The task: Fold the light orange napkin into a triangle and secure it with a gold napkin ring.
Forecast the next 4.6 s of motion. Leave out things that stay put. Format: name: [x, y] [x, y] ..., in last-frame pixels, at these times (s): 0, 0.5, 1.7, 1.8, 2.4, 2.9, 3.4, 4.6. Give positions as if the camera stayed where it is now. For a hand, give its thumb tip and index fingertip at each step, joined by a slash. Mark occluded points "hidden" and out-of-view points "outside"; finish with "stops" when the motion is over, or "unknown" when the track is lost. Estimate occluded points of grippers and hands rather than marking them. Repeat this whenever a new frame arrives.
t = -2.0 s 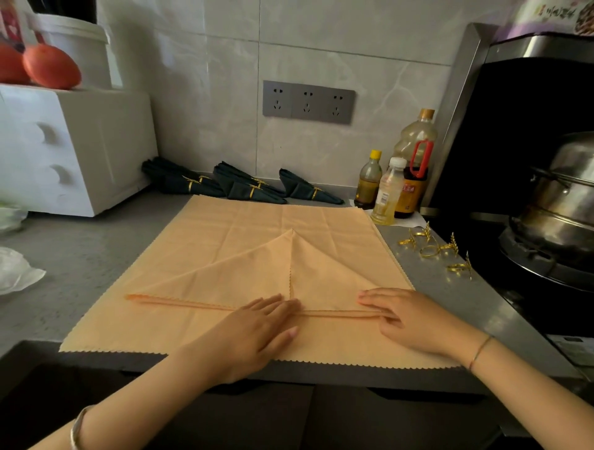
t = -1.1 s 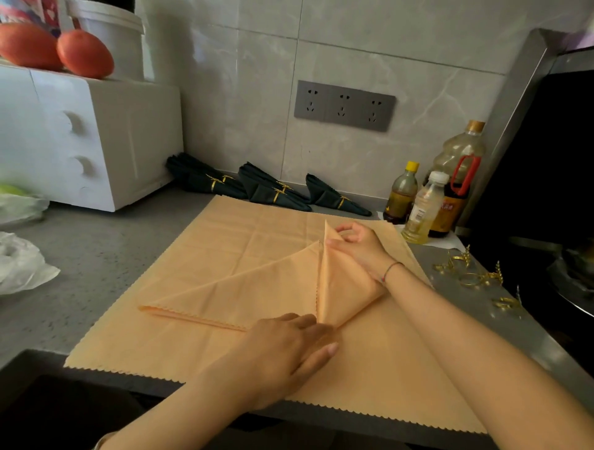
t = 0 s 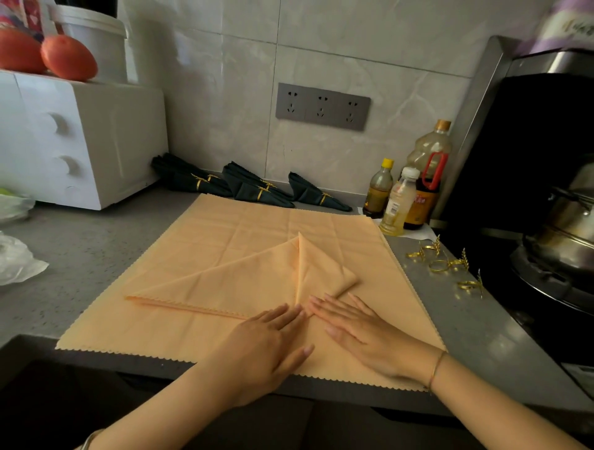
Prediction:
light orange napkin: [283, 278] [284, 279] [300, 319] [303, 319] [309, 291] [315, 292] [315, 290] [316, 284]
left hand: [313, 348]/[316, 300] [313, 345]/[315, 301] [232, 334]/[263, 318] [243, 334]/[263, 320] [263, 302]/[258, 312] [265, 292]/[259, 303] [276, 253]/[275, 247] [312, 291]/[303, 264]
right hand: [325, 327]/[306, 300] [357, 293]/[348, 271] [361, 345]/[350, 341] [360, 346]/[353, 341] [355, 330]/[360, 337] [351, 268]/[348, 260] [345, 262]/[350, 260] [323, 271]/[317, 254]

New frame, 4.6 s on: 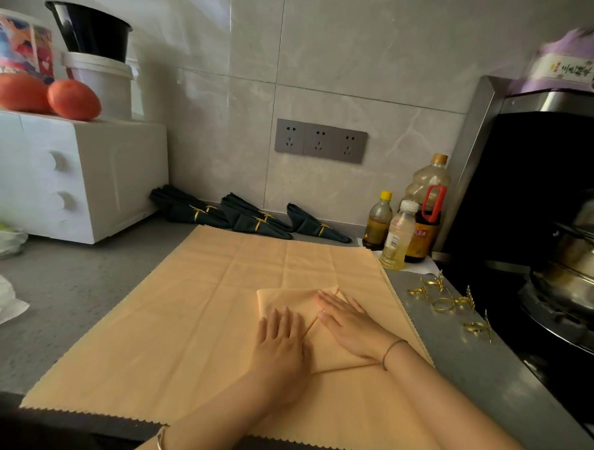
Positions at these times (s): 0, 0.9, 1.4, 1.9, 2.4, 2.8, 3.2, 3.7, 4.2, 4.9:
light orange napkin: [311, 325] [315, 326] [311, 316] [311, 315] [307, 322] [340, 350] [345, 356] [346, 355] [349, 352] [336, 338]
left hand: [306, 334]/[298, 304] [311, 336]/[315, 308] [319, 342]/[314, 312] [306, 334]/[312, 310] [284, 281]/[279, 283] [307, 334]/[299, 331] [330, 329]/[334, 305] [329, 330]/[335, 305] [335, 347]/[340, 306] [316, 344]/[305, 342]
right hand: [319, 311]/[313, 292] [369, 354]/[340, 334] [347, 317]/[348, 323] [336, 321]/[346, 322] [336, 315]/[349, 308] [340, 304]/[351, 302] [344, 304]/[350, 303] [387, 366]/[367, 344] [380, 392]/[369, 366] [368, 375]/[382, 375]

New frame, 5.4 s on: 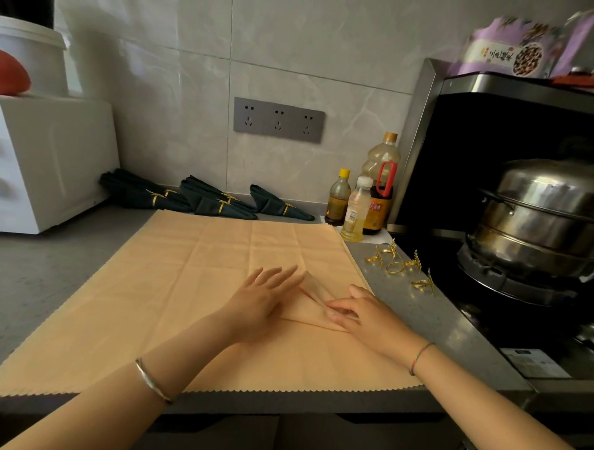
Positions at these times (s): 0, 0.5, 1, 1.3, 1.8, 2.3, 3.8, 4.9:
light orange napkin: [309, 302] [304, 299] [297, 295] [314, 270] [309, 309] [311, 314] [315, 301] [335, 287]
left hand: [284, 299]/[303, 268] [291, 300]/[301, 282] [288, 289]/[299, 282] [291, 265]/[292, 230] [295, 342]/[302, 290] [302, 338]/[304, 295] [314, 311]/[320, 282] [336, 288]/[337, 272]
right hand: [324, 310]/[320, 294] [317, 315]/[304, 289] [308, 296]/[290, 280] [321, 279]/[325, 281] [301, 310]/[301, 316] [329, 306]/[322, 297] [323, 312]/[336, 302] [414, 282]/[427, 270]

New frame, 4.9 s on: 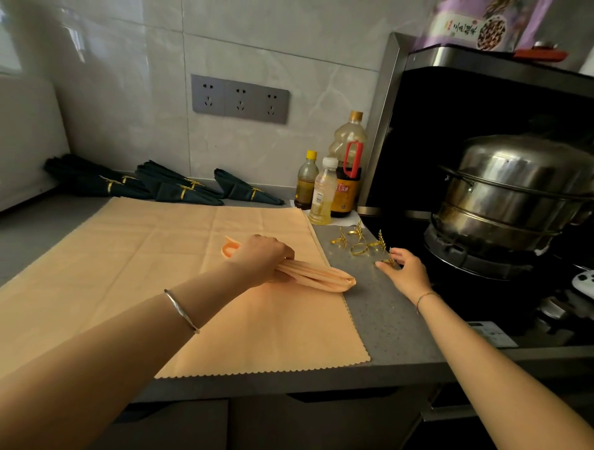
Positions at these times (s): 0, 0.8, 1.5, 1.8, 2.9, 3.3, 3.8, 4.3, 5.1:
light orange napkin: [292, 269] [268, 272] [245, 271] [241, 267] [244, 184] [236, 191] [236, 192] [241, 193] [241, 193]
light orange napkin: [186, 271] [186, 271] [186, 271] [186, 271] [186, 271] [186, 271] [186, 271] [208, 256] [184, 295]
gold napkin ring: [393, 262] [291, 270] [267, 273] [256, 269] [264, 190] [253, 196] stops
left hand: [292, 271]/[295, 255] [276, 275]/[267, 262] [275, 279]/[274, 257] [263, 278]/[265, 251] [213, 224]/[208, 211] [210, 219]/[209, 209] [214, 227]/[211, 213] [208, 229]/[206, 214] [192, 408]/[212, 314]
right hand: [376, 262]/[390, 250] [284, 287]/[280, 250] [281, 280]/[284, 272] [281, 278]/[282, 271] [260, 200]/[268, 191] [250, 200]/[255, 195] [260, 210]/[265, 198] [266, 229]/[269, 220] [236, 384]/[249, 306]

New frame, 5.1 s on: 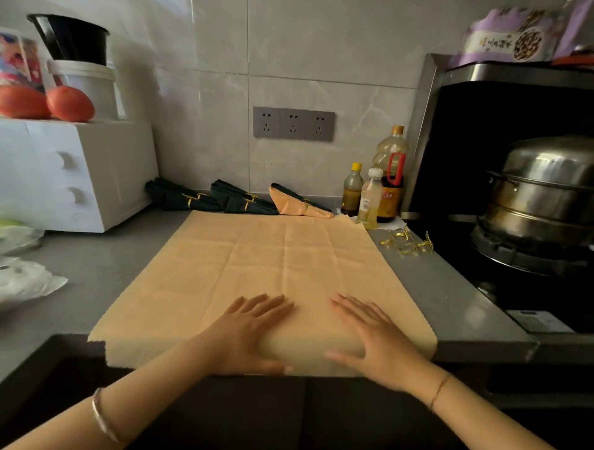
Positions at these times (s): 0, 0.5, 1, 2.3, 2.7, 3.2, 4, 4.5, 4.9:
light orange napkin: [277, 283] [275, 284] [277, 274] [298, 280] [293, 277] [285, 263] [288, 272] [290, 276] [289, 278]
left hand: [289, 369]/[297, 299] [273, 380]/[297, 320] [232, 295]/[210, 313] [237, 225]/[238, 224] [258, 241]/[259, 230] [267, 278]/[279, 272] [277, 278]/[277, 260] [246, 272]/[233, 253] [231, 267]/[219, 252]
right hand: [325, 351]/[326, 293] [329, 401]/[309, 329] [367, 323]/[373, 339] [353, 241]/[352, 244] [337, 243]/[332, 233] [313, 278]/[297, 275] [284, 275]/[284, 260] [353, 277]/[360, 261] [362, 278]/[370, 263]

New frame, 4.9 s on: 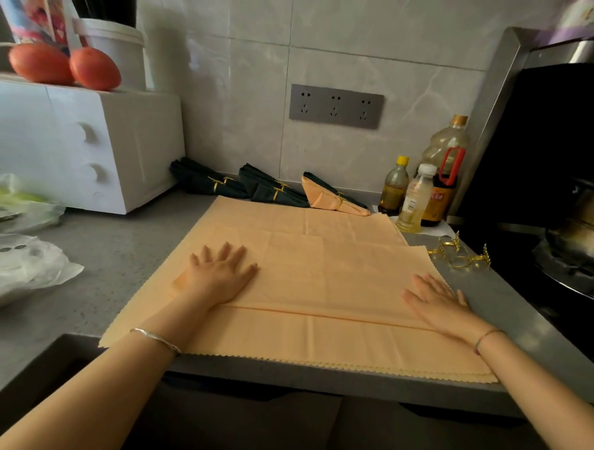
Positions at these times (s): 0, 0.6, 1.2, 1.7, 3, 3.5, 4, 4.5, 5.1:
left hand: [257, 263]/[244, 244] [255, 263]/[243, 243] [231, 236]/[203, 217] [240, 272]/[234, 250] [263, 265]/[257, 248] [263, 264]/[254, 245] [263, 267]/[263, 248] [308, 266]/[292, 247] [306, 266]/[292, 248]
right hand: [403, 289]/[412, 271] [294, 232]/[306, 234] [235, 225]/[240, 231] [301, 278]/[287, 274] [294, 263]/[286, 264] [281, 263]/[278, 246] [326, 236]/[327, 223] [343, 247]/[360, 238] [421, 249]/[425, 248]

